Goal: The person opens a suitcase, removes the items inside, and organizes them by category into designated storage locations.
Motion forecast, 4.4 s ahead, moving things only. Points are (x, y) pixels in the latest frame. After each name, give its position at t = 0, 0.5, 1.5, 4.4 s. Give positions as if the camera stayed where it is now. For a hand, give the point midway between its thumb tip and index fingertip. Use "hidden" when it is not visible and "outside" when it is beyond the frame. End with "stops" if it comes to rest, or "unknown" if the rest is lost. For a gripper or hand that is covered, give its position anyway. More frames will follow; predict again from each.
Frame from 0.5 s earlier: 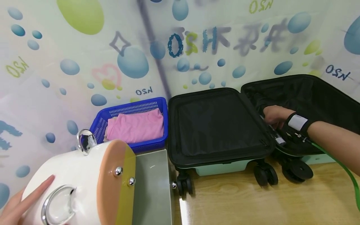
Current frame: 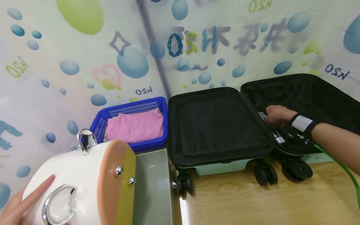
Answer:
clear bottle with white cap: hidden (254, 102) (151, 188) (161, 197)
blue and green tube: hidden (271, 128) (271, 128) (267, 121)

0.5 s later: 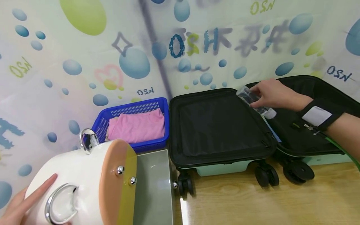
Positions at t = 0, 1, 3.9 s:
clear bottle with white cap: (255, 103) (152, 188) (163, 196)
blue and green tube: (272, 130) (272, 130) (269, 122)
right hand: (254, 105) (154, 195) (272, 120)

